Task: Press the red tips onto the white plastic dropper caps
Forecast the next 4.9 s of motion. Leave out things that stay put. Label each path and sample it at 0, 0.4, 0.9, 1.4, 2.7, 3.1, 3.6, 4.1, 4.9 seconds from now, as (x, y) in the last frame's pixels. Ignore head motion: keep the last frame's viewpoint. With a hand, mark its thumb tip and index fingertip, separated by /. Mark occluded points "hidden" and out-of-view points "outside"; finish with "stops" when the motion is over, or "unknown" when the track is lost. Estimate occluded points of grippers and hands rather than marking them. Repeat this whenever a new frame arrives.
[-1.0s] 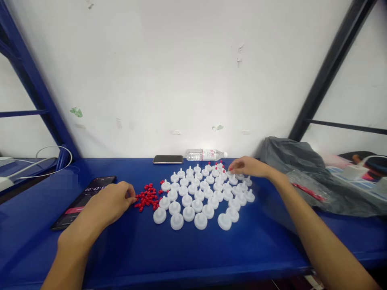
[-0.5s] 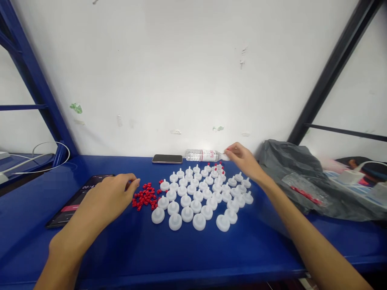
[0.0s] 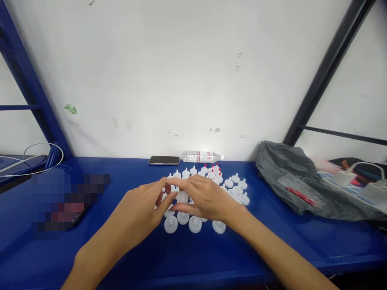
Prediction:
white plastic dropper cap: (180, 190) (180, 191) (183, 192) (240, 149) hidden hidden hidden hidden hidden
white plastic dropper cap: hidden hidden hidden hidden (220, 168) (195, 176) (186, 186) (234, 158) (224, 172)
small red tip: hidden hidden hidden hidden (214, 166) (189, 175) hidden hidden (128, 215)
right hand: (171, 209)/(168, 183) (172, 207)/(170, 180) (173, 201)/(172, 186) (232, 149)/(234, 145) (221, 166)/(221, 166) (192, 178)/(193, 158) (183, 190)/(178, 180) (226, 156)/(226, 156) (219, 171)/(218, 173)

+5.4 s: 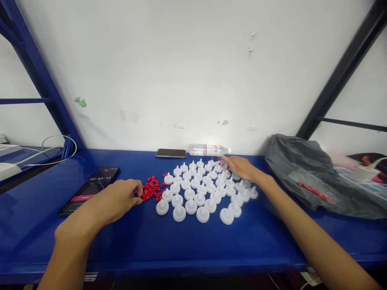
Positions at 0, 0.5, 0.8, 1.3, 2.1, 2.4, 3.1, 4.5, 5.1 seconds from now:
white plastic dropper cap: (225, 164) (227, 149) (194, 173) (192, 182) (235, 160) (231, 161) hidden hidden hidden
small red tip: (220, 160) (203, 166) (185, 174) (164, 183) (133, 196) hidden hidden hidden hidden
white plastic dropper cap: hidden hidden hidden hidden hidden hidden (225, 163) (195, 182) (192, 180)
small red tip: hidden hidden hidden hidden hidden hidden (220, 161) (185, 184) hidden
left hand: (140, 198)/(139, 199) (146, 178)/(147, 184) (182, 177)/(180, 179) (186, 179)/(183, 191) (134, 195)/(139, 197) (123, 206)/(126, 207) (127, 201)/(137, 196) (179, 183)/(175, 186) (180, 176)/(175, 194)
right hand: (222, 158)/(225, 168) (225, 151)/(221, 146) (194, 183)/(186, 164) (188, 191)/(180, 170) (230, 157)/(232, 158) (226, 159)/(228, 161) (223, 159)/(221, 159) (182, 200)/(180, 170) (185, 187)/(186, 174)

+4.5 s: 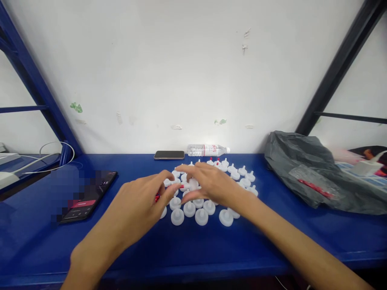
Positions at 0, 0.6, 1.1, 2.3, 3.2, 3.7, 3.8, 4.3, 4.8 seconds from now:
white plastic dropper cap: (192, 184) (189, 182) (234, 146) hidden hidden hidden hidden hidden hidden
white plastic dropper cap: hidden hidden hidden (218, 168) (196, 186) (190, 186) (190, 182) (240, 139) (218, 165)
small red tip: hidden hidden hidden hidden (186, 186) hidden hidden hidden (129, 204)
left hand: (176, 185)/(172, 189) (176, 179)/(172, 197) (134, 189)/(138, 191) (129, 200)/(135, 200) (184, 192)/(181, 195) (180, 183)/(173, 200) (181, 181)/(172, 199) (120, 162)/(120, 181) (124, 202)/(130, 200)
right hand: (180, 203)/(177, 172) (182, 190)/(182, 176) (225, 147)/(227, 146) (216, 164)/(217, 166) (185, 207)/(180, 171) (185, 199)/(183, 181) (184, 194)/(181, 179) (234, 141)/(236, 135) (216, 162)/(216, 163)

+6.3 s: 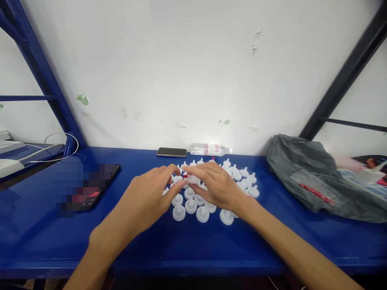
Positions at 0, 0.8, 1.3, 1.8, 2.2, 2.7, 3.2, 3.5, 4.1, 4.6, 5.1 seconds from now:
white plastic dropper cap: (193, 179) (190, 176) (238, 131) (222, 160) (221, 161) hidden hidden hidden hidden hidden hidden
small red tip: (185, 177) hidden hidden (132, 198) hidden hidden hidden hidden hidden hidden hidden
white plastic dropper cap: hidden hidden hidden hidden (212, 163) (213, 163) (216, 147) (196, 162) (190, 173) (238, 146) (214, 161)
small red tip: hidden hidden (213, 158) (213, 158) (213, 158) (207, 159) (197, 161) (189, 163) hidden hidden (134, 191)
left hand: (182, 180)/(177, 181) (187, 171)/(174, 193) (158, 164)/(142, 191) (122, 196)/(126, 202) (124, 199)/(127, 200) (131, 196)/(137, 195) (142, 178)/(143, 188) (177, 174)/(173, 172) (180, 176)/(178, 182) (153, 170)/(151, 180) (127, 191)/(130, 195)
right hand: (191, 181)/(182, 168) (192, 175)/(178, 169) (234, 133)/(232, 129) (219, 158)/(219, 158) (218, 159)/(218, 160) (212, 160)/(209, 163) (215, 149)/(208, 143) (195, 167)/(189, 148) (187, 180)/(176, 167) (230, 145)/(228, 144) (209, 158)/(211, 154)

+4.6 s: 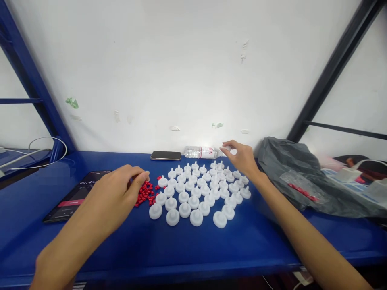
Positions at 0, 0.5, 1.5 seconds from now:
white plastic dropper cap: (230, 149) (208, 164) hidden
left hand: (146, 175)/(144, 185) (119, 197)/(122, 201) (130, 172)/(136, 168)
right hand: (222, 148)/(221, 147) (203, 161)/(204, 157) (234, 150)/(229, 149)

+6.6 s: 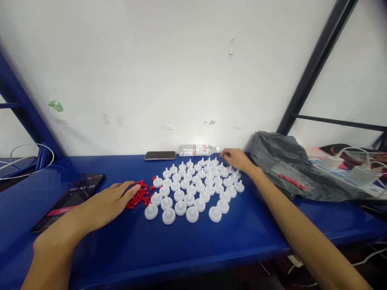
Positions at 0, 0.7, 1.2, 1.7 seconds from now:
left hand: (130, 195)/(136, 187) (135, 190)/(137, 185) (132, 192)/(132, 185) (132, 180)/(129, 185)

